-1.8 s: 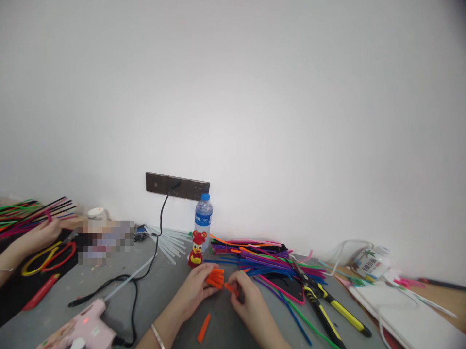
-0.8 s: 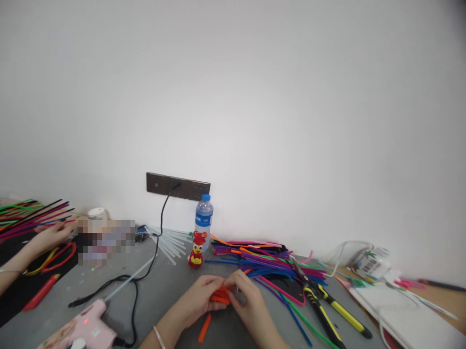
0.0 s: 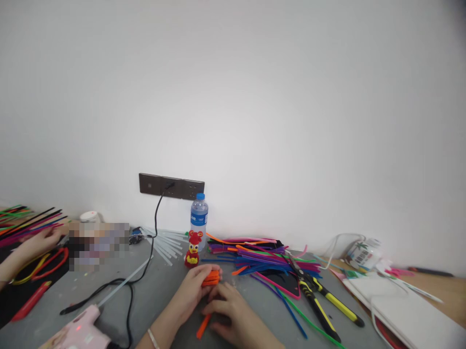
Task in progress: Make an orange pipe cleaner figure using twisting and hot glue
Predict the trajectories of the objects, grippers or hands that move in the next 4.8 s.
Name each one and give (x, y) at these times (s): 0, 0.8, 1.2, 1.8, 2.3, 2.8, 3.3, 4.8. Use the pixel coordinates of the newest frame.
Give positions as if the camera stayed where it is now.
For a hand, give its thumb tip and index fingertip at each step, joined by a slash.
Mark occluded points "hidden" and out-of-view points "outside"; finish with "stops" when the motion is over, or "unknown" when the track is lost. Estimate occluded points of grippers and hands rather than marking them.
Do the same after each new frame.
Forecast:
pink hot glue gun: (79, 333) (79, 333) (79, 333) (79, 333) (79, 333) (79, 333) (79, 333) (231, 255)
bunch of short orange pipe cleaners: (212, 278) (214, 284) (216, 292) (222, 291) (216, 291) stops
short orange pipe cleaner piece: (204, 326) (215, 309) (218, 286) (229, 275) (220, 281) (222, 276) (219, 272) (205, 256)
left hand: (214, 265)/(219, 269) (218, 271)/(222, 277) (220, 280)/(225, 277) (223, 292)/(226, 272) (225, 279)/(222, 280) (225, 278)/(219, 278) (222, 273)/(219, 275) (200, 251)/(202, 253)
right hand: (211, 327)/(200, 321) (224, 310)/(218, 312) (226, 289)/(222, 293) (228, 277)/(227, 279) (224, 283)/(228, 283) (227, 279)/(231, 281) (233, 273)/(233, 273) (221, 260)/(218, 258)

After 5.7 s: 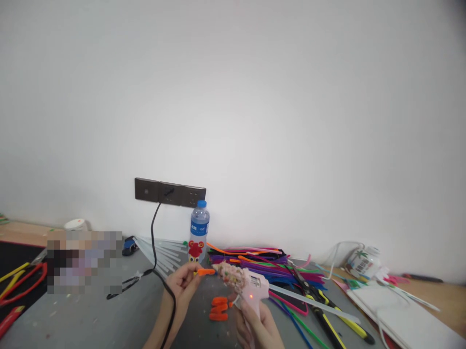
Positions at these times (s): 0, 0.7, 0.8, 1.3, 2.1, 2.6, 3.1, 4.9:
pink hot glue gun: (248, 289) (241, 292) (241, 292) (242, 291) (244, 290) (246, 287) (244, 289) (113, 282)
short orange pipe cleaner piece: (205, 272) (201, 276) (201, 276) (200, 275) (201, 272) (202, 270) (203, 273) (224, 289)
left hand: (201, 271)/(201, 274) (203, 272)/(204, 277) (203, 272)/(204, 277) (202, 270)/(203, 277) (200, 271)/(200, 274) (198, 269)/(198, 273) (202, 272)/(203, 276) (222, 284)/(219, 282)
right hand: (244, 301)/(235, 312) (236, 306)/(239, 331) (236, 305)/(239, 330) (237, 304)/(240, 331) (239, 301)/(241, 326) (240, 299)/(243, 322) (239, 303)/(240, 324) (102, 297)/(113, 281)

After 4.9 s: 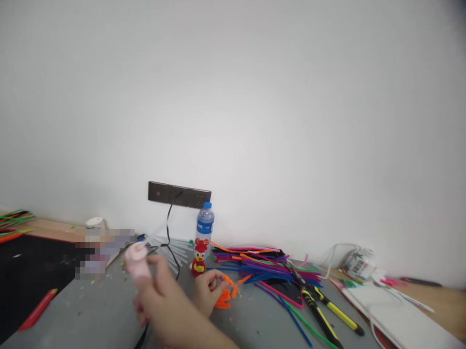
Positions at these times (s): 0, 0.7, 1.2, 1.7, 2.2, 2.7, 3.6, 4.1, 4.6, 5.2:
pink hot glue gun: (138, 266) (110, 316) stops
short orange pipe cleaner piece: (228, 280) (218, 265) (219, 264) (221, 271) (226, 281) stops
short orange pipe cleaner piece: hidden hidden hidden (237, 289) (241, 272) (233, 281) (231, 284) stops
left hand: (226, 276)/(224, 274) (219, 265)/(219, 268) (220, 264)/(219, 269) (221, 268)/(221, 274) (230, 279)/(223, 286) (233, 284)/(227, 291) (233, 285)/(226, 292) stops
right hand: (134, 274)/(138, 266) (168, 303)/(162, 301) (220, 304)/(221, 305) (240, 295)/(239, 300) (243, 273)/(246, 282) (235, 281)/(242, 290) (233, 283)/(240, 294) (233, 278)/(238, 289) (231, 282)/(237, 291) (230, 284)/(236, 293)

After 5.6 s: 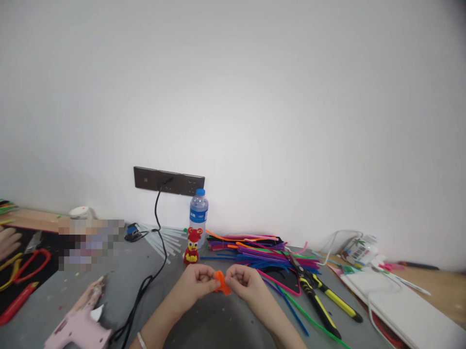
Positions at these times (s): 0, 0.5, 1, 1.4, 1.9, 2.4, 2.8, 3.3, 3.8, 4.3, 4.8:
left hand: (225, 281)/(219, 289) (224, 279)/(218, 286) (223, 276)/(216, 282) (224, 277)/(217, 283) (223, 275)/(217, 281) (222, 277)/(216, 282) (221, 273)/(215, 279) (222, 273)/(214, 280) (221, 274)/(213, 279) (220, 274)/(213, 280) (212, 273)/(212, 276)
right hand: (223, 278)/(227, 286) (223, 278)/(227, 286) (223, 274)/(229, 281) (223, 275)/(228, 281) (223, 272)/(228, 279) (224, 275)/(228, 281) (223, 274)/(227, 281) (222, 273)/(226, 280) (223, 274)/(225, 279) (223, 276)/(225, 281) (230, 262)/(232, 267)

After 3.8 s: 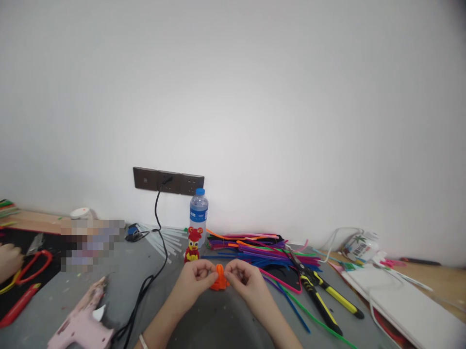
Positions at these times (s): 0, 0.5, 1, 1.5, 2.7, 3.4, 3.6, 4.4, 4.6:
left hand: (221, 272)/(214, 278) (220, 273)/(214, 279) (213, 272)/(213, 275) (211, 275)/(217, 280) (222, 270)/(216, 278) (221, 269)/(215, 276) (221, 267)/(215, 274) (220, 275)/(217, 278) (218, 274)/(217, 278)
right hand: (224, 273)/(226, 278) (224, 275)/(226, 279) (230, 261)/(233, 265) (233, 264)/(233, 269) (225, 266)/(227, 272) (224, 267)/(229, 274) (223, 269)/(227, 275) (226, 267)/(228, 269) (225, 268)/(228, 273)

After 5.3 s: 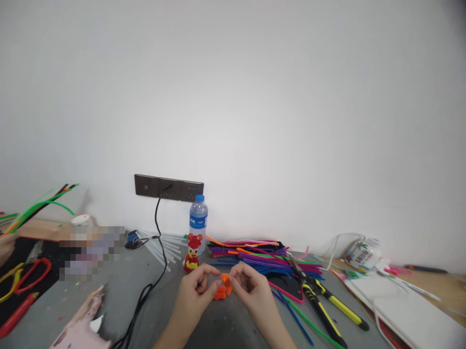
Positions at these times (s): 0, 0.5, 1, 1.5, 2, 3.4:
left hand: (218, 281)/(218, 279) (218, 283)/(218, 285) (217, 283)/(219, 286) (216, 284)/(218, 285) (214, 284)/(218, 292) (222, 286)/(221, 291)

